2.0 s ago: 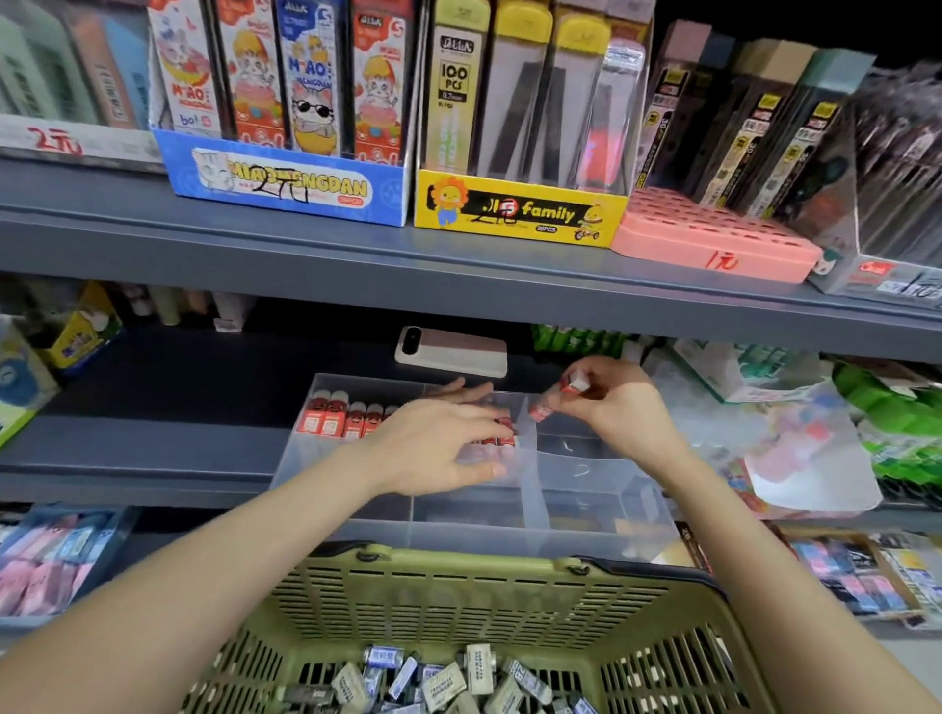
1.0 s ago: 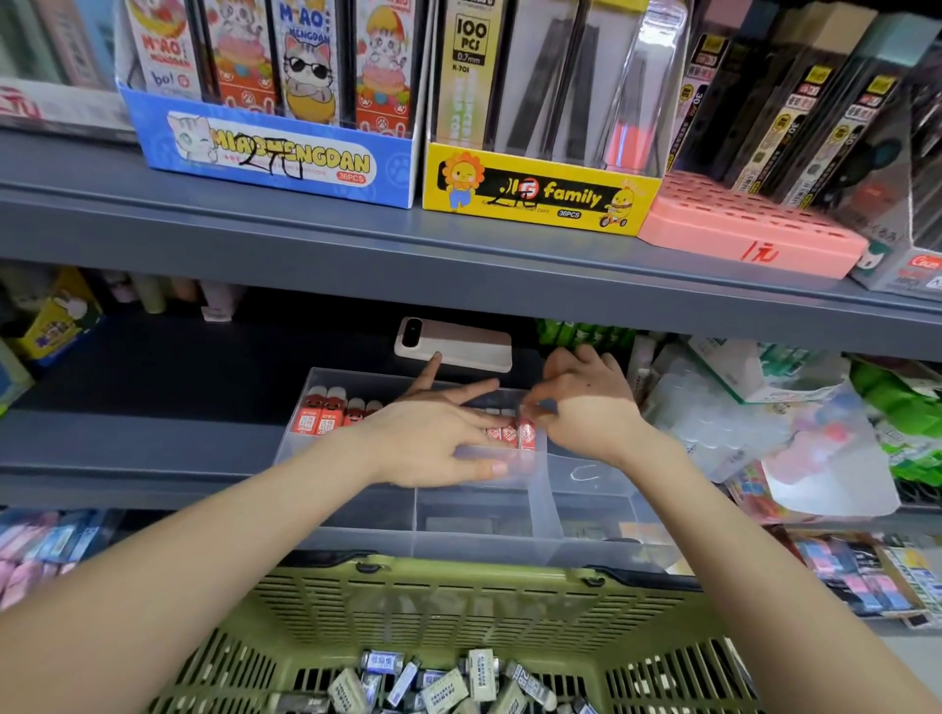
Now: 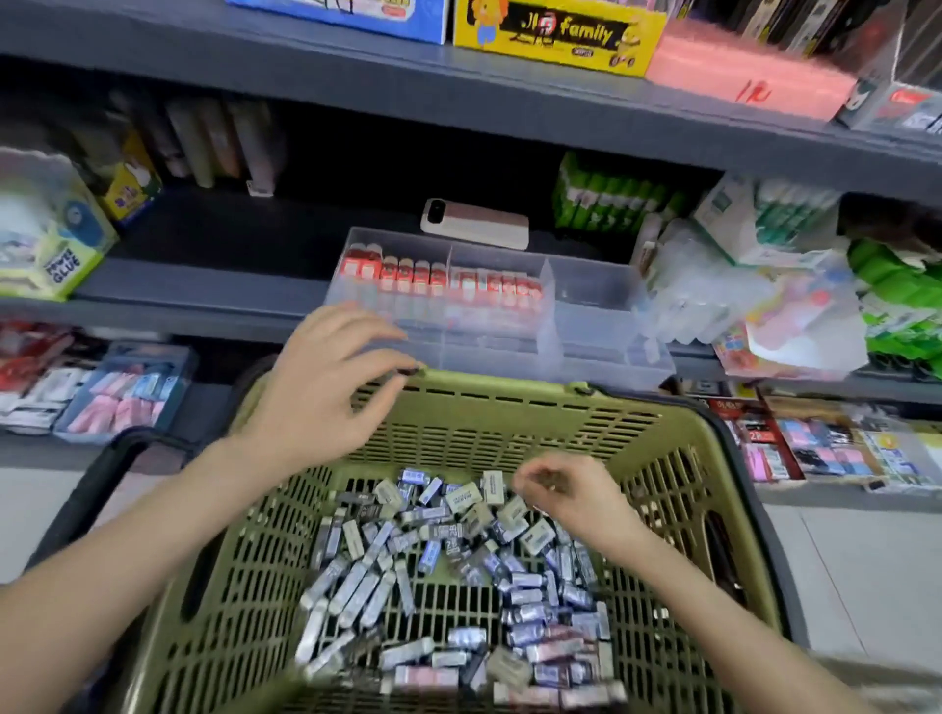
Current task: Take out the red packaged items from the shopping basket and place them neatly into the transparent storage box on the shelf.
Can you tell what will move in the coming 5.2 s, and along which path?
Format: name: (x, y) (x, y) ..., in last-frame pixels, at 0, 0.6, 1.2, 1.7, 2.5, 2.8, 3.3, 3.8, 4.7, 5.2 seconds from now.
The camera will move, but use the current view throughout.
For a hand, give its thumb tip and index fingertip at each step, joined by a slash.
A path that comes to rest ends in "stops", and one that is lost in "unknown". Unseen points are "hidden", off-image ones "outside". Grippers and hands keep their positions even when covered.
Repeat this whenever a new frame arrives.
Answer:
red packaged eraser: (555, 648) (555, 648) (544, 661) (516, 600) (445, 626) (445, 626) (413, 595) (363, 578) (304, 558) (320, 513)
red packaged eraser: (593, 693) (593, 693) (593, 693) (593, 693) (580, 704) (499, 621) (431, 578) (369, 568) (292, 558) (308, 516)
red packaged eraser: (525, 693) (525, 693) (525, 693) (525, 693) (525, 693) (525, 693) (506, 695) (464, 612) (366, 539) (388, 486)
red packaged eraser: (425, 677) (425, 677) (425, 677) (425, 677) (425, 677) (425, 677) (425, 677) (425, 677) (413, 673) (459, 496)
left hand: (406, 370)/(408, 364) (467, 558)/(477, 543) (461, 558)/(471, 547) (467, 569)/(474, 546) (485, 598)/(485, 586) (492, 574)/(482, 586) (463, 561)/(463, 539) (442, 525)/(426, 520) (357, 507)/(351, 502) (372, 456)/(369, 448)
right hand: (510, 483)/(508, 484) (554, 642)/(557, 610) (545, 654)/(539, 638) (522, 625)/(509, 611) outside/(590, 679) (503, 633)/(495, 624) (518, 694)/(543, 685) (483, 619)/(479, 618) (412, 677)/(423, 639) (457, 484)/(452, 496)

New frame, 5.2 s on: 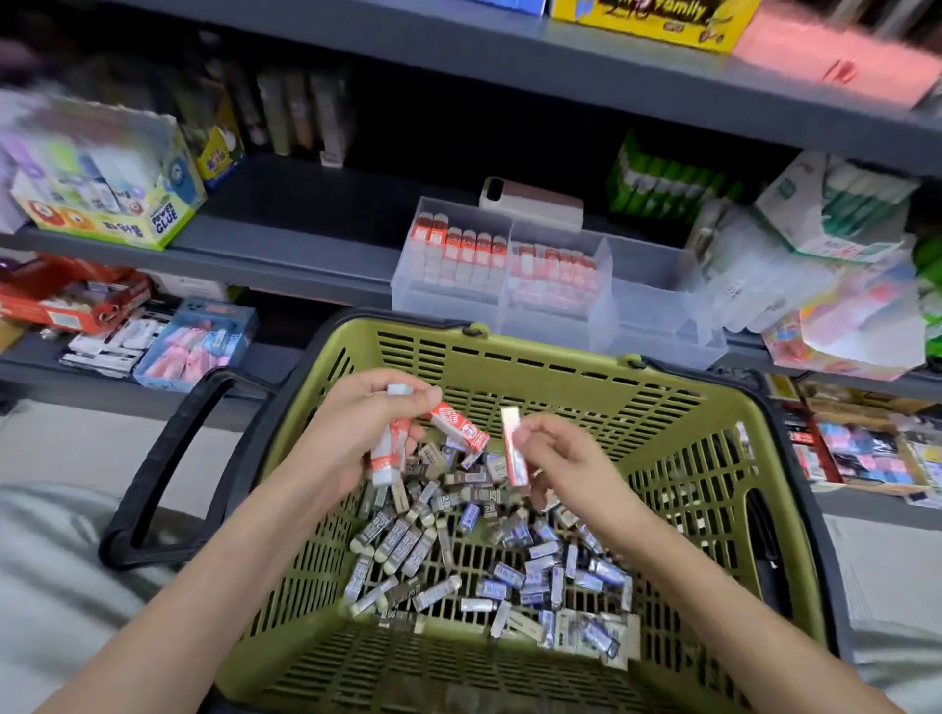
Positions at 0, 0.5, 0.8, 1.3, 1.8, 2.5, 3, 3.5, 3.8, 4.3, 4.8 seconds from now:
red packaged eraser: (396, 446) (441, 289) (438, 265) (439, 265) (440, 260) (435, 260) (437, 271) (433, 241) (451, 230) (484, 233) (557, 250)
red packaged eraser: hidden hidden hidden hidden hidden hidden hidden (429, 258) (436, 257) (458, 269) (471, 279)
red packaged eraser: (383, 449) (432, 288) (429, 262) (430, 264) (429, 259) (429, 259) (450, 254) (553, 255) (544, 254) (545, 235) (545, 235)
red packaged eraser: (458, 427) (490, 245) (482, 220) (484, 229) (530, 248) (530, 235) stops
red packaged eraser: (515, 448) (547, 234) (525, 252) (521, 244) (517, 234) stops
left hand: (443, 400)/(438, 395) (467, 227)/(459, 227) (457, 206)/(452, 202) (457, 207)/(455, 208) (446, 193)/(454, 209) (433, 191)/(446, 219) (420, 185)/(435, 215) (439, 228)/(435, 214) (455, 229)/(439, 205) (476, 231)/(462, 210) (464, 227)/(473, 203)
right hand: (512, 438)/(507, 449) (543, 204)/(551, 238) (519, 242)/(538, 242) (468, 245)/(468, 239) (533, 234)/(568, 263) (419, 282)/(444, 280) (469, 249)/(467, 260) (555, 226)/(567, 226) (548, 245)/(545, 248) (500, 262)/(498, 259) (559, 248)/(573, 275)

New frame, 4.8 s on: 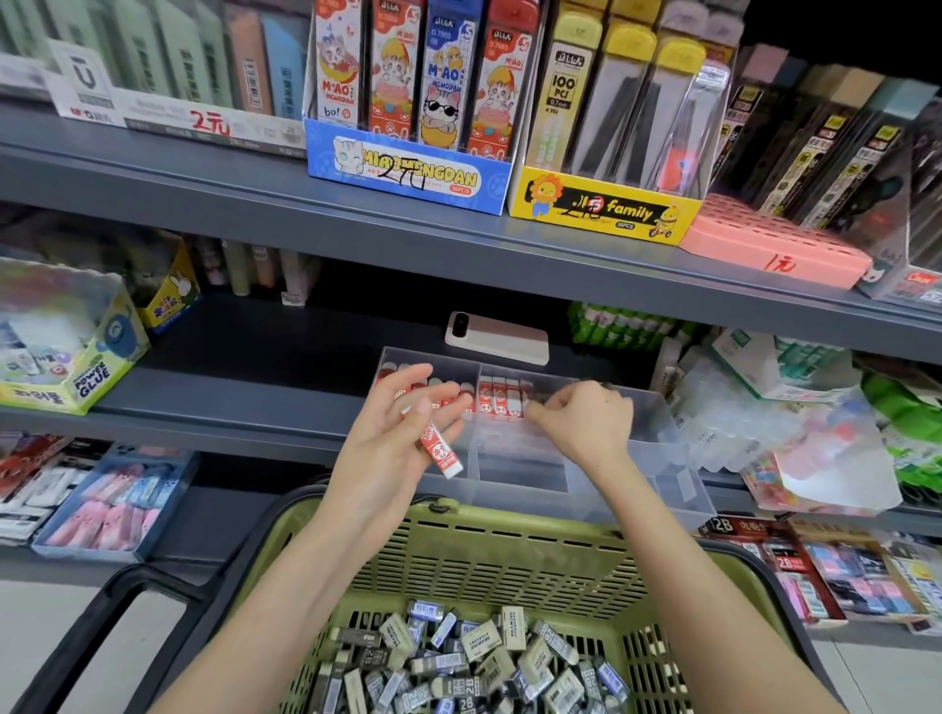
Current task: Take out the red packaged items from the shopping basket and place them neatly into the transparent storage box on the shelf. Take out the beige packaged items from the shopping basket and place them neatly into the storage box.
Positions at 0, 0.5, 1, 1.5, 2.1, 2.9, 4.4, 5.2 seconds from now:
red packaged eraser: (437, 448) (444, 440) (562, 389) (545, 407) (543, 405) (543, 405) (543, 405) hidden
bunch of beige erasers: hidden hidden hidden hidden (475, 641) (495, 658) (456, 642) (488, 451)
beige packaged eraser: hidden hidden hidden hidden hidden (553, 652) (574, 683) (590, 444)
left hand: (429, 400)/(438, 370) (418, 394)/(444, 396) (477, 437)/(489, 422) (475, 465)/(479, 440) (469, 599)/(478, 591) (516, 690)/(491, 626) (498, 584)/(505, 617) (510, 377)/(524, 414)
right hand: (528, 396)/(545, 425) (443, 463)/(447, 437) (565, 366)/(565, 387) (544, 390)/(552, 400) (497, 688)/(486, 613) (560, 666)/(549, 637) (576, 697)/(571, 672) (595, 418)/(578, 423)

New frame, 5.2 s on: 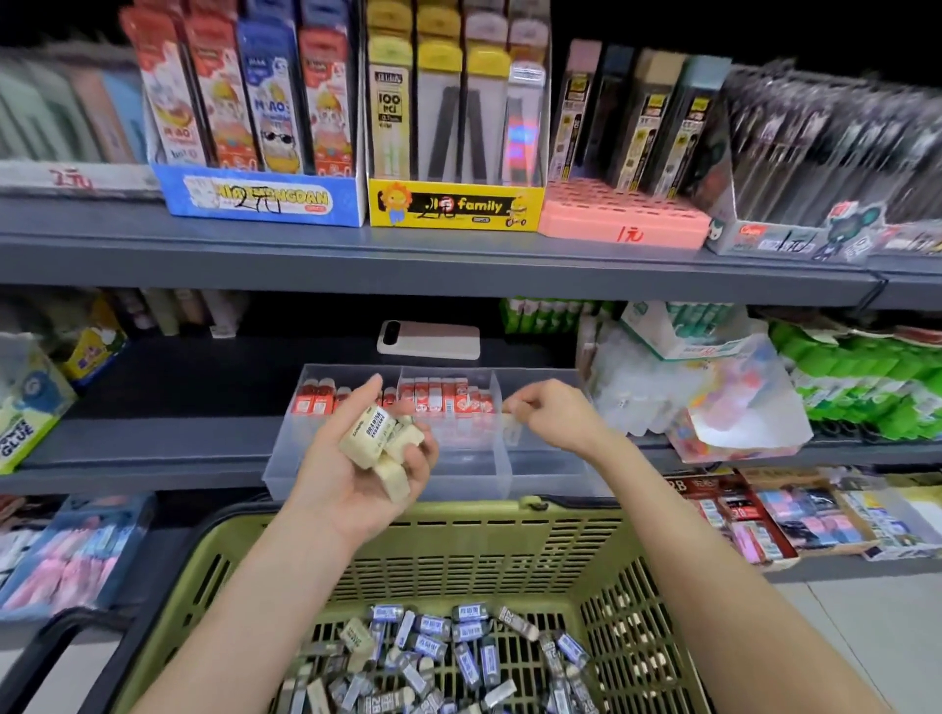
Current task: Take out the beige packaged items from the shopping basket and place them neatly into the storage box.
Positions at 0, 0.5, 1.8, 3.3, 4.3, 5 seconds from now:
bunch of beige erasers: (381, 446) (428, 441) (436, 441) (446, 424) (428, 433) (555, 381)
left hand: (391, 374)/(413, 407) (440, 360)/(469, 392) (448, 405)/(457, 399) (477, 393)/(466, 385) (441, 421)/(443, 396) (494, 417)/(497, 399)
right hand: (514, 402)/(502, 409) (431, 423)/(430, 403) (507, 371)/(503, 390) (505, 357)/(495, 379) (521, 385)/(500, 380) (558, 379)/(562, 374)

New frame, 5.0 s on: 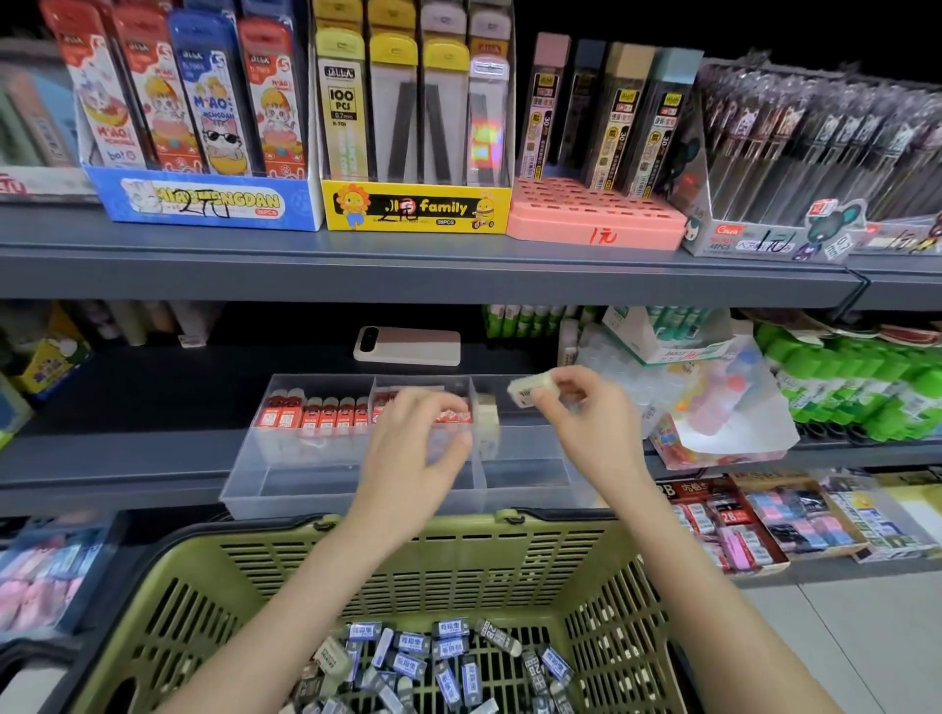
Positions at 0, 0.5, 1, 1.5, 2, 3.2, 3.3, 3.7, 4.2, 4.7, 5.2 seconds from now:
bunch of beige erasers: (531, 389) (505, 438) stops
beige packaged eraser: (333, 658) (333, 658) (333, 658) (327, 660) (298, 656) (226, 678) (251, 702) outside outside outside outside
beige packaged eraser: hidden hidden hidden hidden hidden outside (328, 710) outside outside outside outside
left hand: (466, 429)/(469, 409) (464, 494)/(457, 464) (322, 591)/(321, 569) (215, 623)/(229, 595) (287, 659)/(281, 599) (261, 628)/(272, 625) (299, 634)/(298, 643) (406, 687)/(412, 701) outside (419, 710)/(420, 704) outside/(425, 694)
right hand: (535, 386)/(538, 381) (515, 409)/(505, 419) (438, 651)/(443, 631) (324, 663)/(353, 664) (309, 676)/(313, 653) outside/(335, 695) outside/(335, 692) outside outside outside outside

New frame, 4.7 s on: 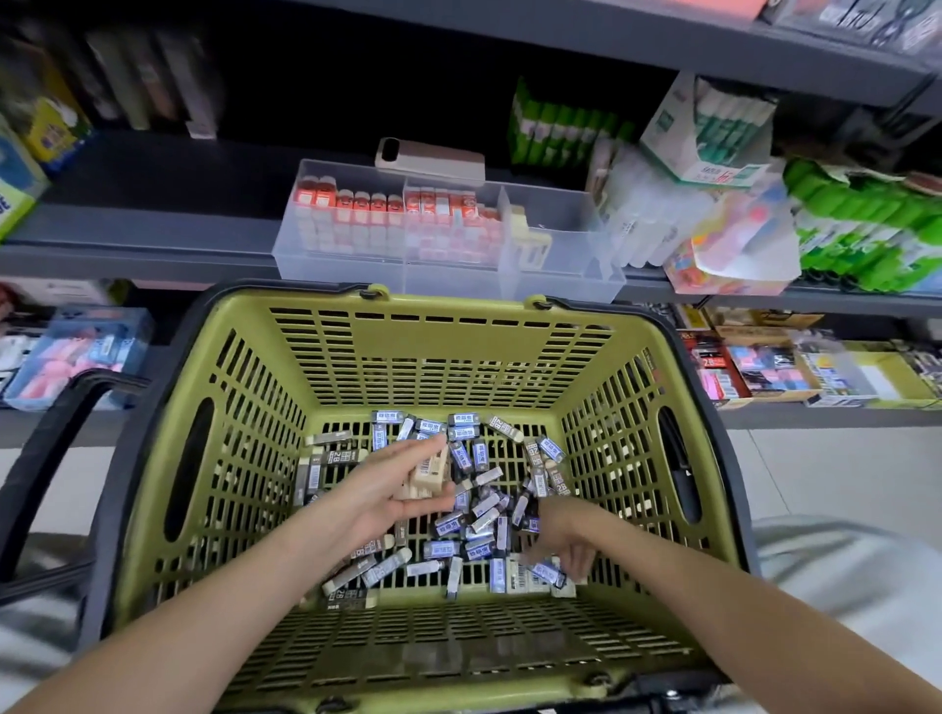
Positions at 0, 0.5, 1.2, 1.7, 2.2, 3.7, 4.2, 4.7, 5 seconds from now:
beige packaged eraser: (422, 474) (405, 468) (400, 505) (401, 505) (409, 432) (492, 176) (479, 162) (460, 159) (487, 146)
beige packaged eraser: (430, 470) (417, 465) (422, 502) (423, 500) (435, 429) (482, 205) (489, 180) (487, 181) (519, 188)
beige packaged eraser: (434, 464) (427, 462) (436, 501) (435, 500) (446, 427) (495, 168) (562, 187) (539, 223) hidden
bunch of beige erasers: (527, 576) (527, 576) (520, 580) (546, 581) (462, 335) (534, 183) (534, 183) (534, 183) hidden
left hand: (453, 445)/(447, 453) (452, 447)/(456, 437) (460, 490)/(466, 473) (457, 489)/(464, 471) (441, 362)/(468, 408) (510, 174)/(518, 209) (495, 154)/(513, 172) (488, 186)/(494, 184) (513, 187)/(529, 188)
right hand: (522, 556)/(552, 534) (515, 571)/(505, 544) (513, 600)/(499, 556) (558, 603)/(524, 586) (460, 398)/(440, 327) (547, 164)/(524, 160) (566, 181)/(566, 167) (555, 195)/(535, 187) (514, 190)/(505, 179)

